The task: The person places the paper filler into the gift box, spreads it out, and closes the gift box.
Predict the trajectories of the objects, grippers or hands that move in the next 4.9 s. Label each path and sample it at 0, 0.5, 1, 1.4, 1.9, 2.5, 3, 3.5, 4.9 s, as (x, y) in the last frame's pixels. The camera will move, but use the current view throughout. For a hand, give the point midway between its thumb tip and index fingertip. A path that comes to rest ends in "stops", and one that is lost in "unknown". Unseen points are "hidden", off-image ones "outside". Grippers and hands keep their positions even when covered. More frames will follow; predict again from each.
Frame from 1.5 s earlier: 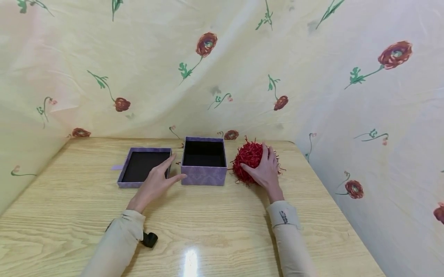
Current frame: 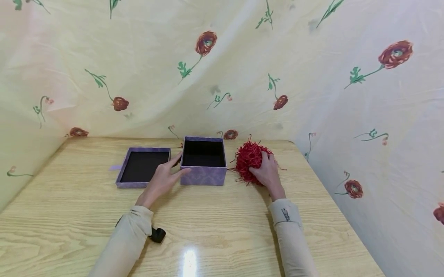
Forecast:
red shredded paper filler: (253, 161) (252, 160) (255, 157) (253, 149) (250, 141) (231, 138) (218, 139) (209, 141) (202, 150)
right hand: (263, 159) (265, 158) (268, 154) (267, 147) (264, 140) (245, 136) (231, 138) (223, 140) (210, 141)

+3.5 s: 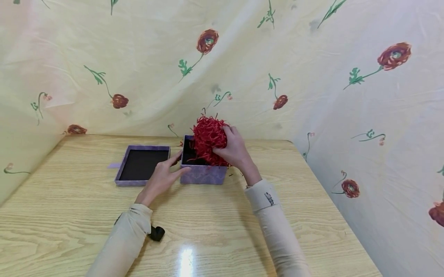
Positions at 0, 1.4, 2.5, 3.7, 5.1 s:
red shredded paper filler: (210, 140) (203, 149) (201, 151) stops
right hand: (224, 139) (211, 140) (209, 145) (206, 147) (204, 146)

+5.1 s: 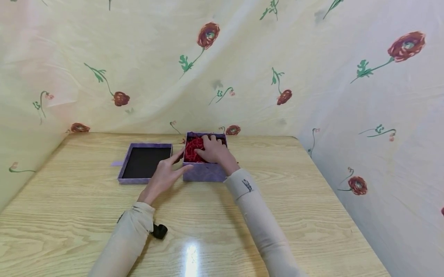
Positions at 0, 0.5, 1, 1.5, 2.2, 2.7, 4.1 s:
right hand: (206, 143) (206, 140) (205, 145) (205, 146) (209, 140) (213, 143) (196, 158)

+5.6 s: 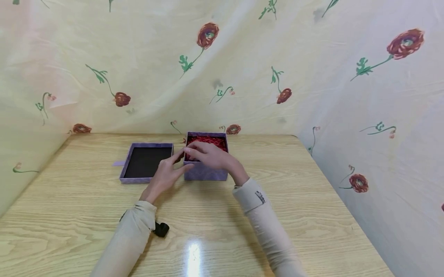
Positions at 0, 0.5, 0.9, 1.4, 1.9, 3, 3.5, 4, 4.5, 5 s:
loose red paper strand: hidden hidden hidden (232, 168) (232, 168) (233, 165) (233, 165) (236, 153) (227, 140) hidden
right hand: (193, 150) (203, 152) (203, 155) (215, 145) (244, 151) (243, 168) (244, 167) (251, 153) (239, 141) (227, 143)

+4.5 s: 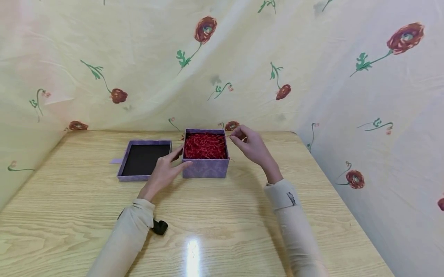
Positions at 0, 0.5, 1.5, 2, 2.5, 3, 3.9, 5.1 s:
right hand: (238, 138) (226, 140) (232, 149) (231, 152) (234, 154) (231, 156) (219, 143) (217, 147)

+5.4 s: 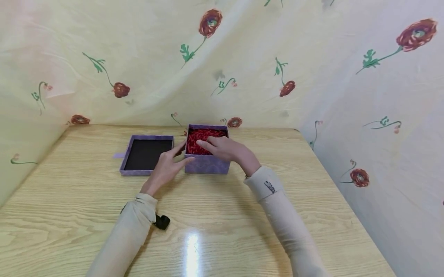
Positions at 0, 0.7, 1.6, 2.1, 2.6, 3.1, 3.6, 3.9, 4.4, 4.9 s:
left hand: (197, 149) (197, 148) (195, 149) (173, 149) (147, 152) (138, 157) (136, 161) stops
right hand: (210, 146) (208, 138) (204, 138) (193, 158) (177, 169) (173, 163) (170, 160) stops

